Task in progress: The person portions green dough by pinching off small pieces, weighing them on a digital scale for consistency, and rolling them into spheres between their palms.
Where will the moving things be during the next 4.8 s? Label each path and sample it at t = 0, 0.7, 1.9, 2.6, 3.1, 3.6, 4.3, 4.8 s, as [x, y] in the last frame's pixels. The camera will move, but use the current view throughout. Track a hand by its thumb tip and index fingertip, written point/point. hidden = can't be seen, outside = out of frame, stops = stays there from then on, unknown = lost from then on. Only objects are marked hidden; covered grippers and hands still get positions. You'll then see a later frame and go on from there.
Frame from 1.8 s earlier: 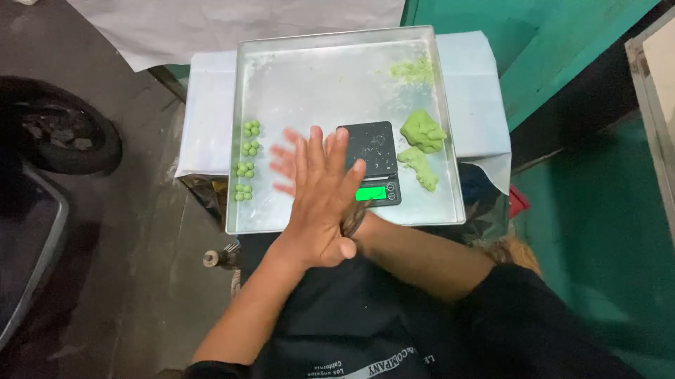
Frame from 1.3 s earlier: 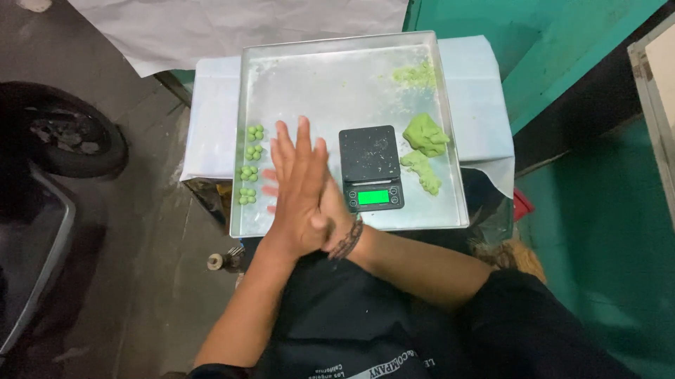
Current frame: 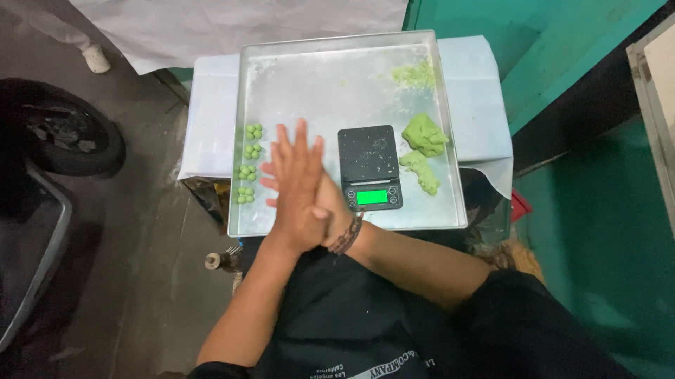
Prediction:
left hand: [326, 220]/[320, 136] [294, 173]/[296, 165] [287, 169]/[280, 157] [272, 166]/[273, 158] [272, 167]/[263, 153] [287, 169]/[281, 159] [284, 170]/[277, 161] [283, 173]/[275, 160]
right hand: [298, 147]/[268, 152] [290, 167]/[288, 136] [291, 165]/[287, 163] [290, 167]/[285, 160] [284, 171]/[283, 156] [291, 165]/[284, 157] [288, 167]/[281, 157] [290, 172]/[287, 162]

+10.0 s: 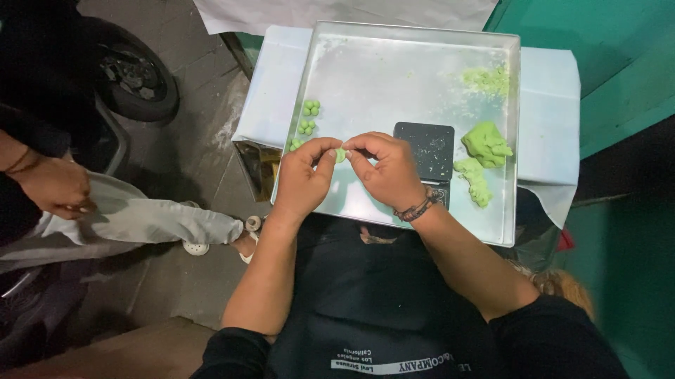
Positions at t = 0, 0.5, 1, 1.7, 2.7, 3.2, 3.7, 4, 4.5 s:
left hand: [327, 152]/[339, 146] [339, 156]/[340, 142] [340, 154]/[335, 141] [335, 149]/[336, 141] [340, 152]/[340, 138] [342, 154]/[342, 142] [336, 154]/[336, 146] stops

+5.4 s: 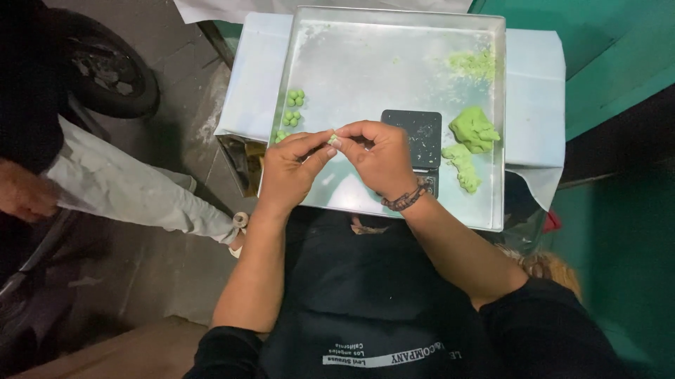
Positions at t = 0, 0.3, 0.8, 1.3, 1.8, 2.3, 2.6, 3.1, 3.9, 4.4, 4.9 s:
left hand: [334, 148]/[330, 133] [325, 138]/[324, 129] [322, 138]/[316, 138] [326, 141]/[320, 130] [321, 140]/[314, 132] [332, 126]/[339, 107] [313, 126]/[316, 101] [394, 229]/[411, 140] [398, 221]/[413, 129] [383, 180]/[380, 105] [398, 187]/[390, 119]
right hand: [336, 140]/[337, 133] [334, 138]/[330, 135] [328, 143]/[328, 136] [334, 133]/[329, 132] [330, 141]/[331, 135] [318, 165]/[319, 166] [333, 135]/[323, 147] [411, 108]/[354, 86] [396, 107]/[346, 91] [397, 107]/[336, 96] [418, 103]/[362, 83]

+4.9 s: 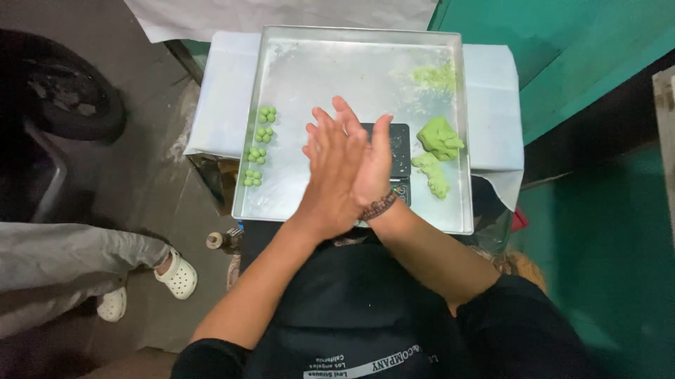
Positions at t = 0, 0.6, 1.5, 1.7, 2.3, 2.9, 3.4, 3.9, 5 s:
left hand: [370, 199]/[359, 134] [370, 195]/[361, 123] [365, 197]/[359, 129] [363, 190]/[359, 121] [375, 205]/[365, 135] [351, 192]/[349, 121] [367, 205]/[360, 136] [374, 213]/[372, 135] [377, 220]/[381, 140]
right hand: [385, 117]/[331, 100] [388, 119]/[338, 102] [384, 117]/[331, 104] [352, 128]/[300, 126] [377, 121]/[326, 109] [357, 133]/[306, 122] [374, 122]/[322, 111] [363, 132]/[312, 123] [365, 127]/[313, 119]

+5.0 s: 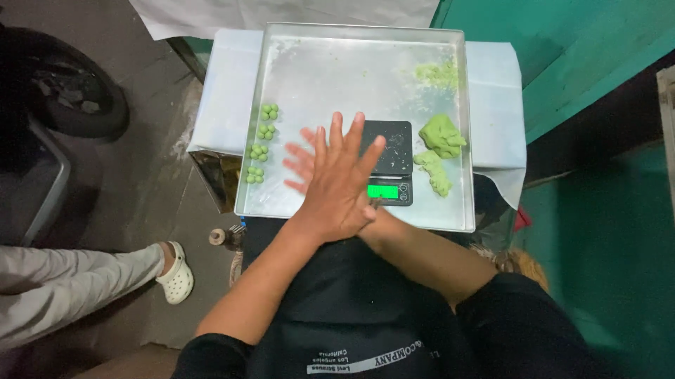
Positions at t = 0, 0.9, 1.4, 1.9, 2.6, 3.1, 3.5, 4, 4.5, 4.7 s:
left hand: [381, 220]/[385, 141] [355, 200]/[356, 126] [363, 204]/[362, 137] [382, 219]/[382, 144] [384, 226]/[387, 146] [374, 211]/[369, 135] [364, 204]/[364, 130] [367, 203]/[363, 134] [381, 220]/[384, 144] [360, 197]/[355, 129]
right hand: [370, 128]/[318, 120] [358, 128]/[307, 120] [373, 117]/[322, 111] [371, 125]/[321, 117] [372, 116]/[325, 108] [355, 136]/[305, 129] [350, 143]/[300, 136] [381, 127]/[325, 115] [372, 139]/[316, 128] [374, 127]/[317, 116]

